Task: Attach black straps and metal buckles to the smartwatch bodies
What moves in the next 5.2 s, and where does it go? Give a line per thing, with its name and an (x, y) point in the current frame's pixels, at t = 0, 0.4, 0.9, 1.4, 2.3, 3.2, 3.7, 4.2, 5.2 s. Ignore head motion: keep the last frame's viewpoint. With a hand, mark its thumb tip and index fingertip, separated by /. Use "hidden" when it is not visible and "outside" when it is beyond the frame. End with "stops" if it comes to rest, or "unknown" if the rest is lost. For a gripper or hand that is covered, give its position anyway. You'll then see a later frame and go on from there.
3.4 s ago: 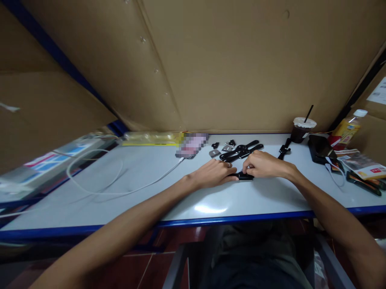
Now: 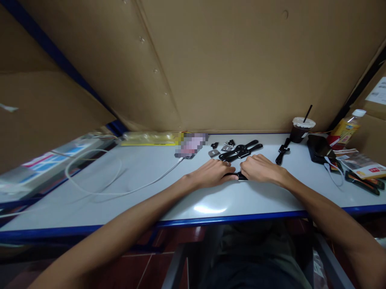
black two-handled spokeshave: (242, 176) (243, 176) (263, 183) (261, 183) (261, 176) (286, 154) (277, 146) (278, 144) (282, 145)
black two-handled spokeshave: (283, 150) (283, 150) (283, 150) (283, 150) (283, 150) (275, 145) (269, 143) stops
left hand: (238, 176)/(229, 178) (238, 177)/(228, 178) (235, 170)/(229, 168) (235, 171)/(228, 171) (236, 172)/(229, 171) (236, 173)/(230, 171) (236, 173)/(230, 171) (236, 172)/(230, 171) (230, 160)/(233, 152)

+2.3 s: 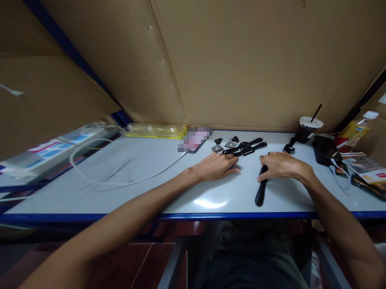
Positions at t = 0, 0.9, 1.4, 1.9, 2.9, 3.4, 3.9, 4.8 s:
black two-handled spokeshave: (264, 175) (290, 154) (282, 145) (282, 143) (286, 145) stops
black two-handled spokeshave: (289, 148) (280, 145) (273, 142) stops
black spokeshave body: (248, 151) (248, 151) (248, 151) (248, 151) (247, 151) (247, 153) (254, 158) (250, 153)
black spokeshave body: (244, 145) (244, 145) (244, 145) (244, 145) (244, 146) (243, 148) (252, 155) (248, 151)
small black cap plate: (235, 140) (235, 140) (235, 140) (235, 140) (235, 140) (235, 140) (235, 140) (257, 172)
left hand: (239, 169)/(232, 168) (239, 171)/(232, 168) (239, 170)/(233, 168) (239, 169)/(233, 168) (233, 157)/(237, 149) (222, 146)/(225, 138) (226, 149)/(229, 138) (251, 179)/(263, 169)
right hand: (259, 179)/(267, 172) (276, 139)/(287, 142) (276, 147)/(278, 144) (276, 145)/(276, 141) (259, 151)/(248, 143) (248, 154)/(242, 143) (255, 161)/(249, 156) (252, 153)/(248, 151)

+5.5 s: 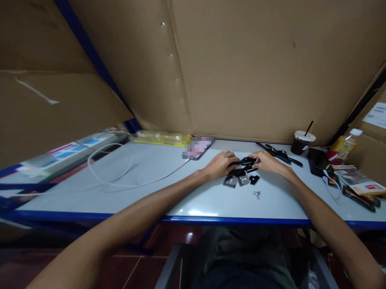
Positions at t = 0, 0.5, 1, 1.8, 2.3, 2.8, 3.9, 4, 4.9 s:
small black cap plate: (255, 180) (255, 180) (255, 180) (254, 179) (256, 173) (250, 166) (253, 157) (252, 160) (247, 164)
right hand: (254, 166)/(246, 161) (250, 163)/(248, 159) (255, 159)/(255, 163) (256, 180)/(253, 176) (258, 173)/(263, 174) (250, 164)/(249, 166) (256, 155)/(254, 157) (253, 158)/(251, 161) (249, 163)/(247, 163)

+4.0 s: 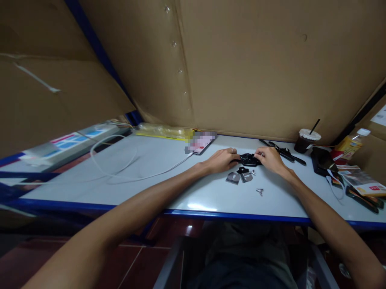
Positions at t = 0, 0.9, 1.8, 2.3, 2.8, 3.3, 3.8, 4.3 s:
right hand: (256, 155)/(255, 157) (252, 160)/(250, 160) (253, 160)/(250, 163) (256, 172)/(253, 176) (257, 172)/(255, 173) (247, 183)/(249, 174) (249, 184)/(249, 174) (255, 187)/(257, 180)

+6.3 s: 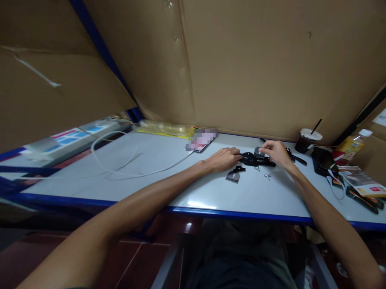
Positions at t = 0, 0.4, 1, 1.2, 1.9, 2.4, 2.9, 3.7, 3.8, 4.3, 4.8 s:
slotted steel blade: (259, 152) (254, 155) (254, 158) (254, 159) hidden hidden hidden hidden hidden hidden hidden
small silver thumb screw: (257, 168) (257, 168) (257, 168) (257, 168) (257, 168) (258, 170) (256, 166) (253, 158) stops
right hand: (258, 149)/(262, 152) (254, 151)/(255, 154) (255, 155)/(255, 158) (254, 157)/(254, 160) (261, 152)/(259, 155) (260, 171)/(261, 174) (258, 168)/(258, 169) (253, 157)/(254, 161) stops

